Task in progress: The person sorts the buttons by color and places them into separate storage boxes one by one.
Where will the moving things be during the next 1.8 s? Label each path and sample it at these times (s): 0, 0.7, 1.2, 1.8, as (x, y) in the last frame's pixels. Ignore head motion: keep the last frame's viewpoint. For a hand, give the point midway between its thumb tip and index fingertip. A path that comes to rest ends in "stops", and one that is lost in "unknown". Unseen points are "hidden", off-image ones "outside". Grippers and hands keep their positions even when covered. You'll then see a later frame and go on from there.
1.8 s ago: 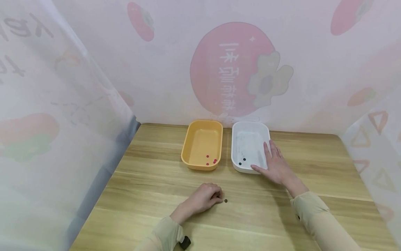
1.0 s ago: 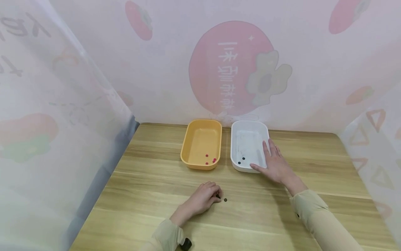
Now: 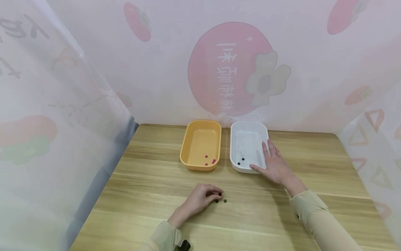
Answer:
small black button: (220, 194) (223, 190) (227, 186) (228, 187)
left hand: (215, 194) (217, 190) (222, 186) (223, 186)

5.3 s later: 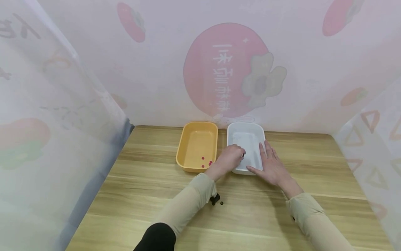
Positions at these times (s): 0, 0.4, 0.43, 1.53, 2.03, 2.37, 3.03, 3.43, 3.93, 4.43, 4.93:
small black button: (222, 203) (222, 203) (222, 203) (222, 203) (222, 203) hidden hidden hidden (218, 190) (221, 190) (222, 185)
left hand: (236, 156) (235, 159) (235, 159) (220, 188) (217, 201) (216, 202) (217, 202) (217, 201) (215, 193) (217, 191) (218, 185)

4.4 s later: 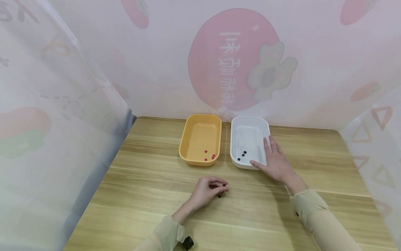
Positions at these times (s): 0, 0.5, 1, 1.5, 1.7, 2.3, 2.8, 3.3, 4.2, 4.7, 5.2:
small black button: (224, 185) (225, 179) (228, 173) (232, 171) (233, 168) (235, 164) (238, 160) (239, 152) (244, 149) (250, 155) (250, 155)
left hand: (220, 186) (221, 180) (224, 175) (228, 172) (229, 170) (230, 166) (233, 163) (235, 154) (238, 149) (239, 151) (239, 153)

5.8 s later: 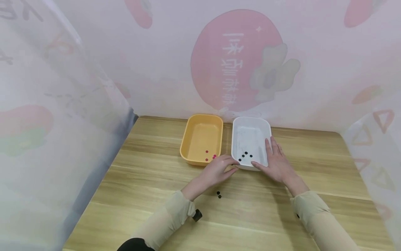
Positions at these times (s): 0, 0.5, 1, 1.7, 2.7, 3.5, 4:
small black button: (218, 192) (218, 192) (218, 192) (217, 188) (223, 184) (232, 175) (233, 165)
left hand: (230, 166) (219, 181) (212, 192) (212, 191) (218, 185) (227, 175) (227, 167)

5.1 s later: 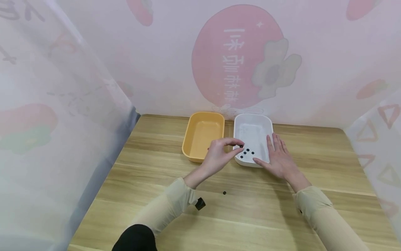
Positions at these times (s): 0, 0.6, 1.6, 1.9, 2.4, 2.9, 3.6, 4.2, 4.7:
small black button: (241, 146) (247, 143) (246, 155) stops
left hand: (236, 147) (241, 143) (244, 147) (245, 149) (238, 165) (221, 173) (219, 188) stops

